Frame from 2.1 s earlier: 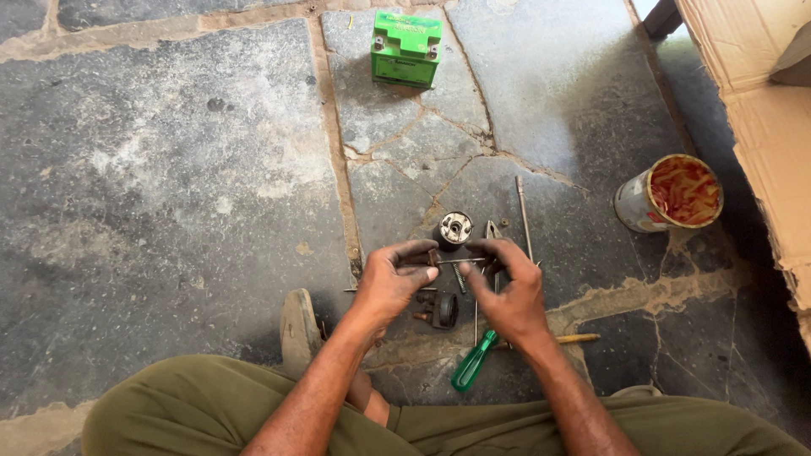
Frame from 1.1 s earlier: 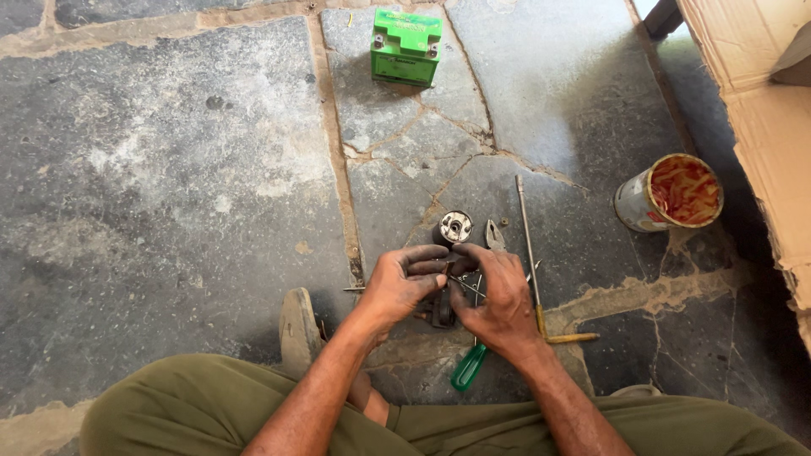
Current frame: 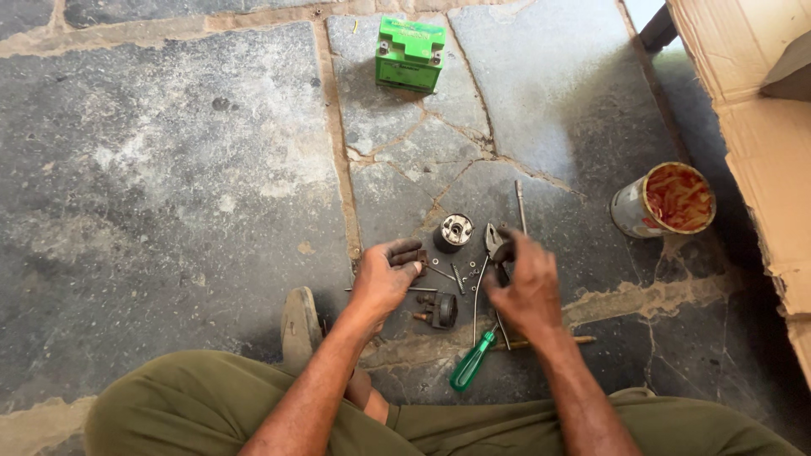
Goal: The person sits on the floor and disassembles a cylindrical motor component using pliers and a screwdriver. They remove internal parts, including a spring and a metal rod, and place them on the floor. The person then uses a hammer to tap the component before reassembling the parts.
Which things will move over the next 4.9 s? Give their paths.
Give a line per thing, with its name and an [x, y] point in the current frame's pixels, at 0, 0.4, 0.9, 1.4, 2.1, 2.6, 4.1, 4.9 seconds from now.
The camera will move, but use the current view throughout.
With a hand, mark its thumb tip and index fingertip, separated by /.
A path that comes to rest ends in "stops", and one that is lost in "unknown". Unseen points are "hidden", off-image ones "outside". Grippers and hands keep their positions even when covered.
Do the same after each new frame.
small copper contact plate: [422, 257] [427, 258] [426, 260] [438, 267] [453, 274] [464, 264] [455, 269] [443, 264]
thin metal rod: [441, 272] [445, 273] [438, 276] [452, 273] [456, 277] [425, 257] hidden hidden
left hand: [420, 265]/[419, 243] [424, 268]/[422, 244] [422, 267]/[421, 245] [436, 273]/[431, 248] [430, 269]/[429, 247] [402, 255]/[395, 235] [444, 268]/[443, 262] [426, 264]/[429, 251]
right hand: [493, 268]/[508, 229] [486, 287]/[488, 242] [457, 284]/[471, 249] [441, 304]/[452, 247] [451, 295]/[457, 254] [458, 284]/[469, 247] [454, 293]/[458, 248] [443, 287]/[456, 245]

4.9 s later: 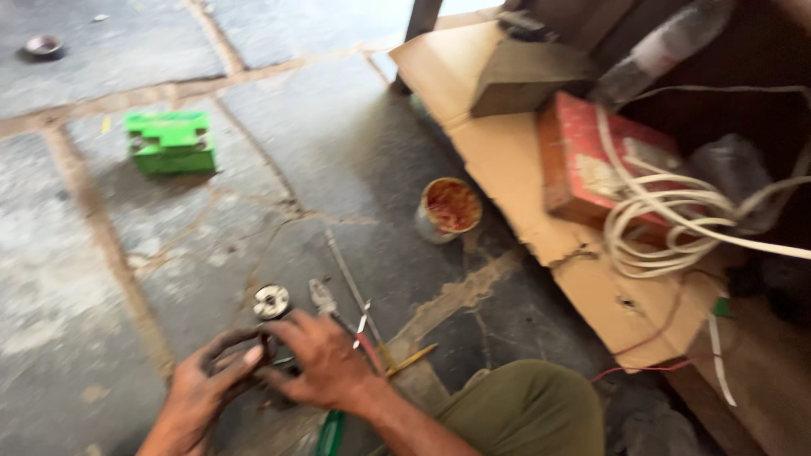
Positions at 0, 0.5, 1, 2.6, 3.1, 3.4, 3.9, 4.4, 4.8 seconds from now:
small copper contact plate: [266, 347] hidden hidden [209, 314] [164, 324] [207, 323] [212, 334] [221, 345] [228, 354]
flat dark metal file: hidden hidden hidden hidden [252, 333] [267, 336] [270, 339] [268, 359] hidden
left hand: [250, 353]/[257, 336] [247, 341]/[249, 322] [237, 321]/[239, 314] [193, 324]/[188, 314] [151, 331]/[151, 324] [195, 333]/[188, 328] [204, 345]/[197, 338] [208, 353]/[186, 338] [218, 361]/[194, 331]
right hand: [265, 374]/[266, 326] [274, 365]/[264, 328] [273, 357]/[254, 334] unknown

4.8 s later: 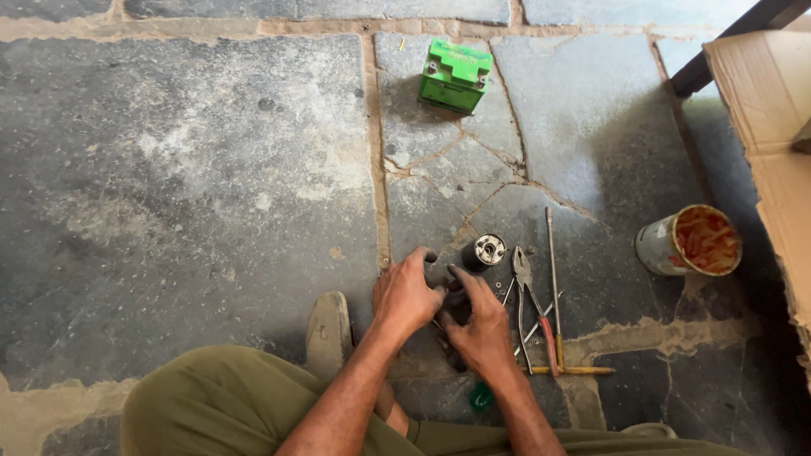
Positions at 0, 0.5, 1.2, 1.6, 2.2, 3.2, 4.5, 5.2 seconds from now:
left hand: [442, 288]/[430, 253] [426, 274]/[425, 247] [433, 308]/[428, 288] [427, 301]/[426, 280] [430, 283]/[427, 276] [425, 297]/[421, 282] [418, 297]/[412, 286] [419, 301]/[415, 289]
right hand: [446, 313]/[452, 271] [458, 302]/[459, 288] outside outside outside [668, 318]/[675, 312] [550, 400]/[554, 376] [642, 385]/[655, 364]

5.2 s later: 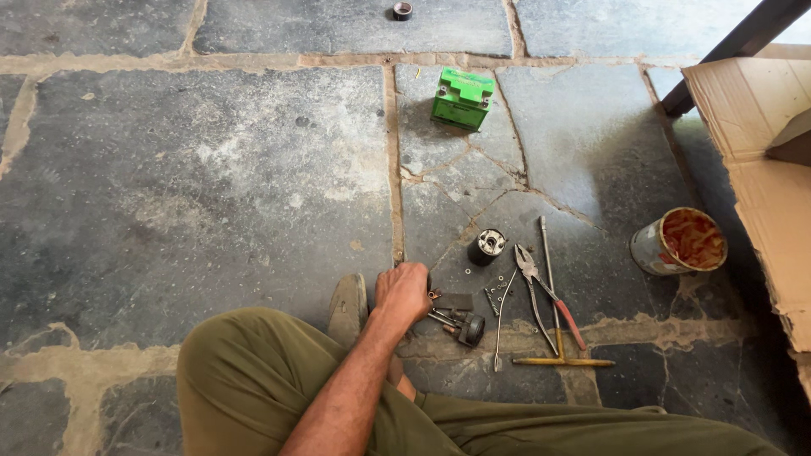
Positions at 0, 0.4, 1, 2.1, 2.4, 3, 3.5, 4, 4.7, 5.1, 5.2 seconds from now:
small copper contact plate: [435, 294] [436, 297] [443, 288] [508, 284] [508, 285] [514, 275] [524, 273] [535, 291] [517, 299] [541, 288] [539, 283]
flat dark metal file: [454, 301] [454, 301] [454, 301] [454, 301] [454, 301] [454, 291] [482, 266] [462, 259] [453, 258] [461, 271] [465, 275]
green-handled screwdriver: hidden hidden [511, 354] [503, 386] stops
left hand: [422, 297]/[418, 286] [425, 297]/[418, 284] [438, 299]/[428, 292] [428, 308]/[426, 295] [426, 316]/[419, 295] [449, 290]/[438, 286] [467, 264]/[470, 254] [454, 251]/[476, 230] [429, 217]/[480, 222] [449, 228]/[492, 231] [452, 229]/[499, 237]
right hand: [624, 369]/[637, 351] [601, 353]/[610, 338] [512, 355]/[523, 340] [513, 285]/[508, 264] [534, 282]/[499, 271] [533, 272]/[512, 263] [527, 272]/[522, 257] [548, 283]/[526, 260] [527, 285]/[513, 262] [548, 277]/[537, 268] [541, 276]/[533, 266]

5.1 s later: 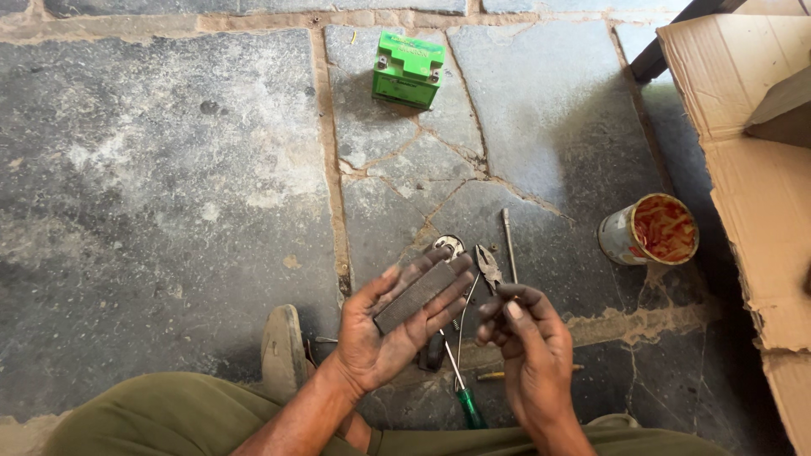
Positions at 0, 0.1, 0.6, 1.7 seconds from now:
small copper contact plate: [506, 300] [504, 293] [490, 294] hidden
flat dark metal file: [414, 298] [419, 302] [440, 320] [416, 328]
left hand: [393, 265]/[447, 254] [396, 265]/[456, 262] [433, 292]/[466, 277] [381, 277]/[448, 281]
right hand: [513, 305]/[500, 290] [505, 301]/[497, 285] [499, 309]/[501, 286] [431, 334]/[429, 309]

